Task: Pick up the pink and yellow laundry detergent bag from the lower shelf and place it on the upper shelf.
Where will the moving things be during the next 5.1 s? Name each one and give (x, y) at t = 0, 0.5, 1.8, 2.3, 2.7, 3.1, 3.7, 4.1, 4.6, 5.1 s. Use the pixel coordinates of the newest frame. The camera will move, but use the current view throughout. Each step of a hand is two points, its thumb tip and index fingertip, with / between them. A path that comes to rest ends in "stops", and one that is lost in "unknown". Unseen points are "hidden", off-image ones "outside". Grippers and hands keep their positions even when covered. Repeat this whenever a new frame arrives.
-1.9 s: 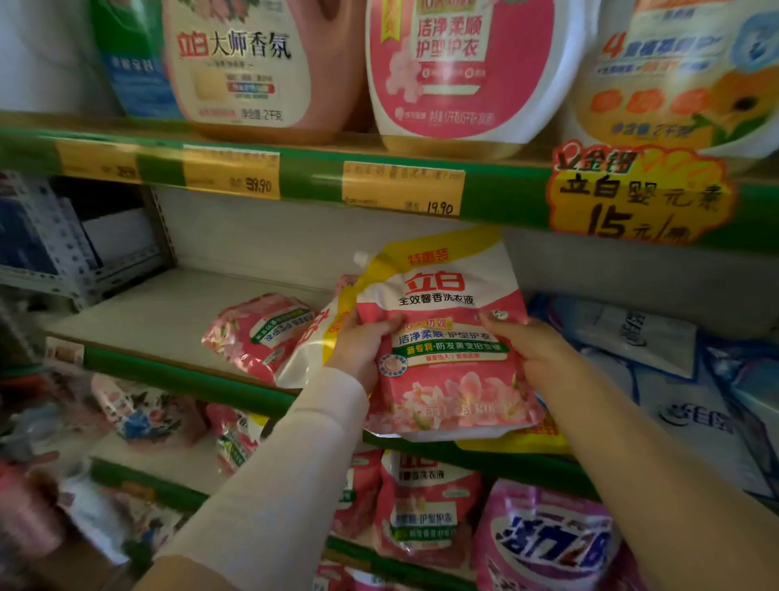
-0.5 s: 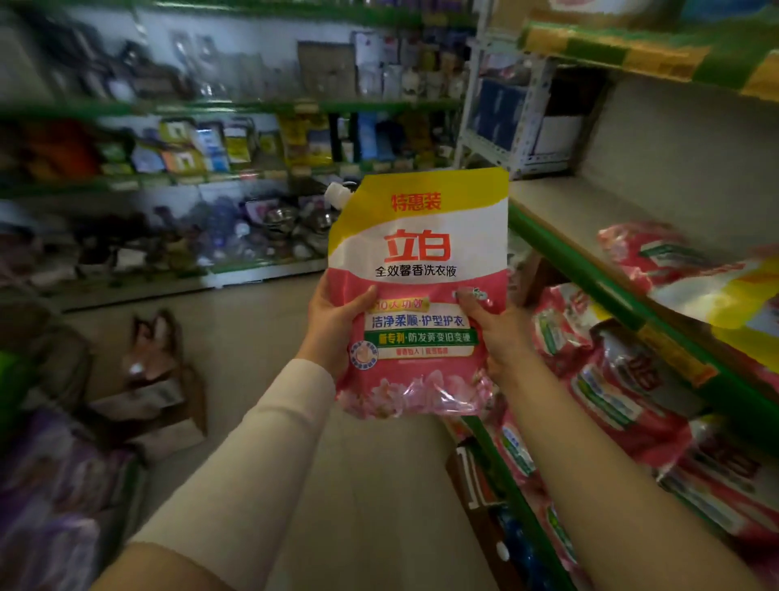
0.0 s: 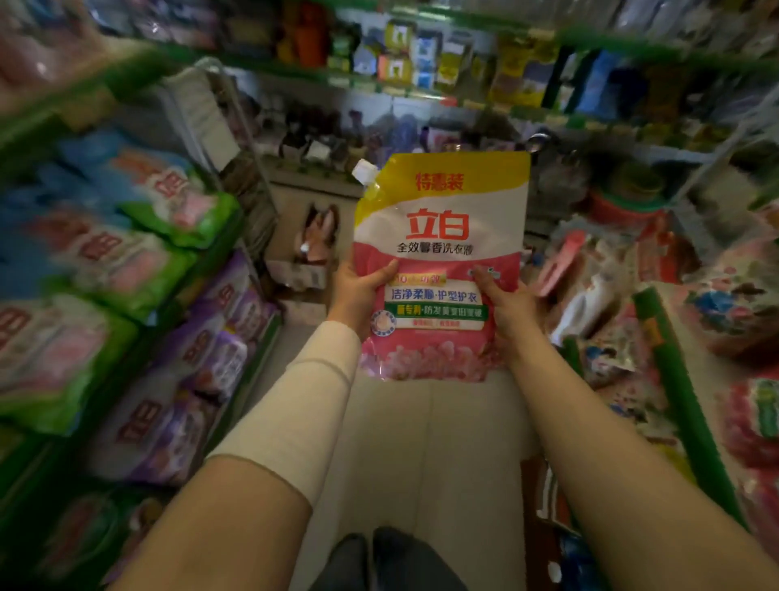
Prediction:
pink and yellow detergent bag: (438, 268) (281, 298) outside outside outside outside outside outside outside outside
left hand: (400, 269)/(387, 244) (245, 308)/(221, 291) outside outside outside outside outside outside outside outside
right hand: (469, 274)/(474, 268) (314, 286)/(321, 292) outside outside outside outside outside outside outside outside

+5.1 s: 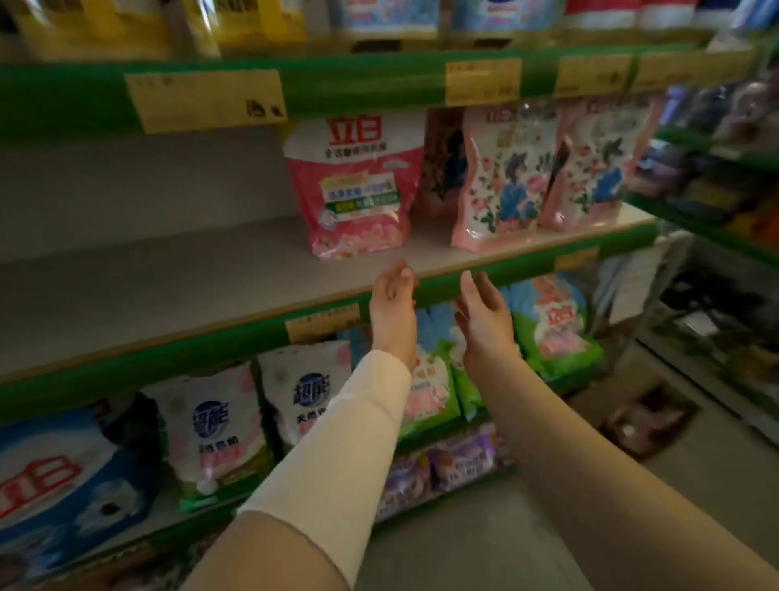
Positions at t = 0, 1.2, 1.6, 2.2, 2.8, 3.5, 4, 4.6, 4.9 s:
left hand: (406, 273)/(408, 263) outside unknown
right hand: (460, 278)/(470, 275) outside unknown

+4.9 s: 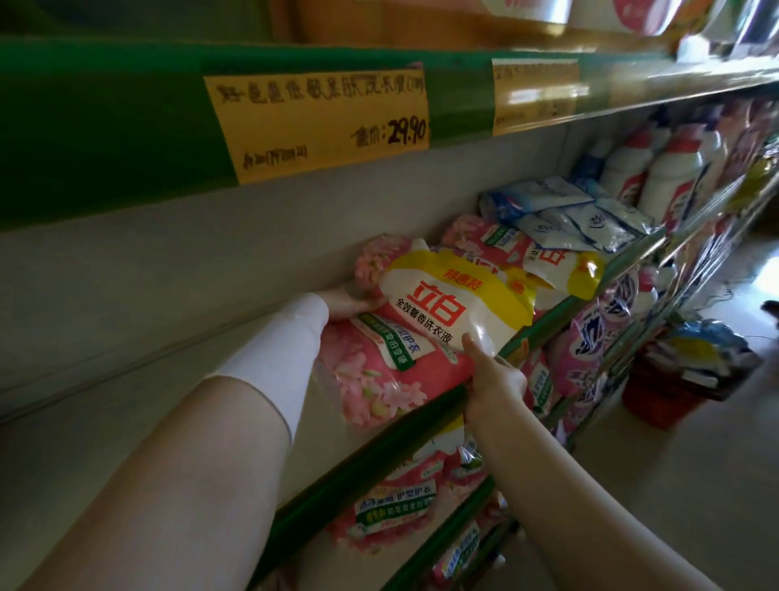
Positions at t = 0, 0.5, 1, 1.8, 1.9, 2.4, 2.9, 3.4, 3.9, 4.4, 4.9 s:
pink and yellow detergent bag: (417, 331) (392, 348) (412, 300) (391, 297) (382, 297) (357, 299) (352, 311) (288, 374) (215, 388) (188, 435) outside
left hand: (388, 294)/(376, 294) (366, 313)/(361, 310) (365, 273)/(361, 266) (344, 274)/(340, 282) (338, 278)/(333, 287) (317, 295)/(309, 307) (320, 312)/(312, 326) (240, 395)/(228, 413) (151, 417)/(148, 436) (98, 493)/(72, 517) outside
right hand: (456, 332)/(472, 354) (438, 318)/(452, 329) (439, 297)/(448, 302) (418, 271)/(427, 287) (412, 271)/(421, 282) (380, 266)/(394, 278) (367, 271)/(385, 280) (301, 323)/(324, 326) (222, 326)/(254, 326) (190, 360)/(222, 359) outside

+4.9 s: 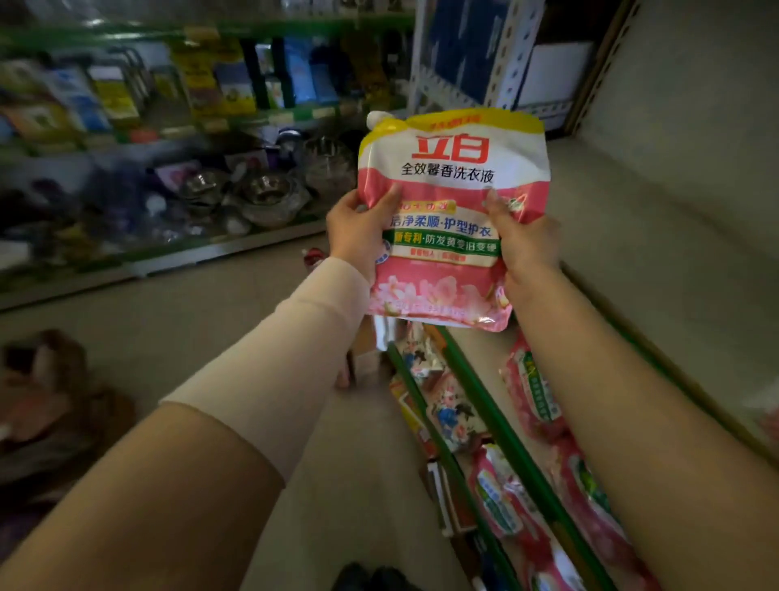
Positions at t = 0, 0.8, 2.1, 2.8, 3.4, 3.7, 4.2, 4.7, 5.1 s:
pink and yellow detergent bag: (447, 219) (315, 468) outside hidden hidden hidden hidden hidden hidden
left hand: (402, 188)/(393, 196) (264, 476)/(258, 478) outside unknown
right hand: (479, 191)/(491, 210) (336, 437)/(355, 426) outside unknown

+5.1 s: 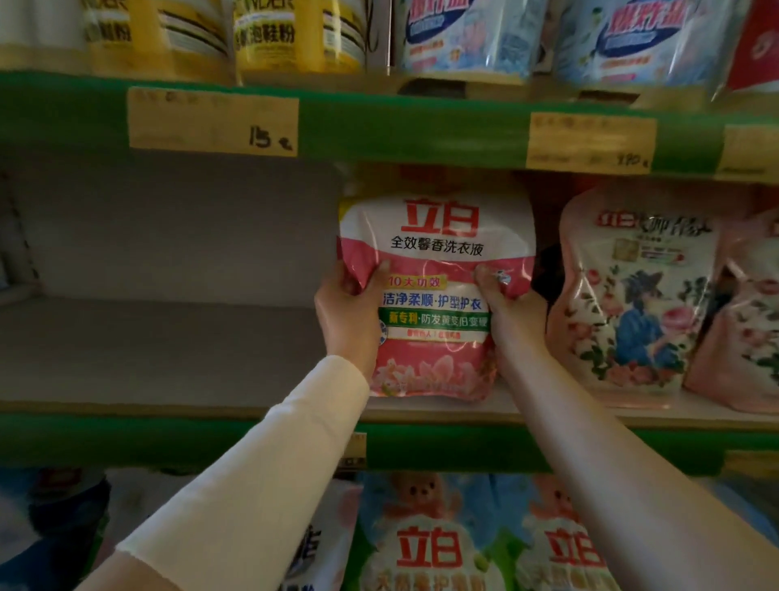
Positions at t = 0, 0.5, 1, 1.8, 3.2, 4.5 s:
left hand: (386, 263)/(380, 269) (389, 269)/(384, 284) (399, 276)/(382, 286) (391, 294)/(384, 293) (349, 302)/(310, 318) unknown
right hand: (475, 264)/(482, 269) (475, 254)/(478, 263) (483, 258)/(478, 279) (486, 275)/(484, 295) (518, 292)/(521, 335) unknown

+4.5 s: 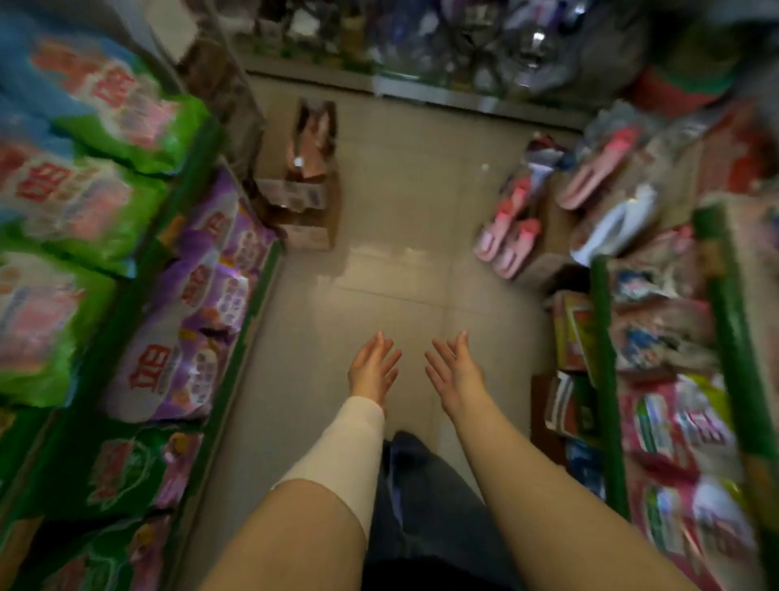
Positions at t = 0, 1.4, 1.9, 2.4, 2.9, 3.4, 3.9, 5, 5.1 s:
left hand: (382, 335)/(382, 334) outside outside outside outside outside outside outside outside
right hand: (460, 330)/(443, 339) outside unknown

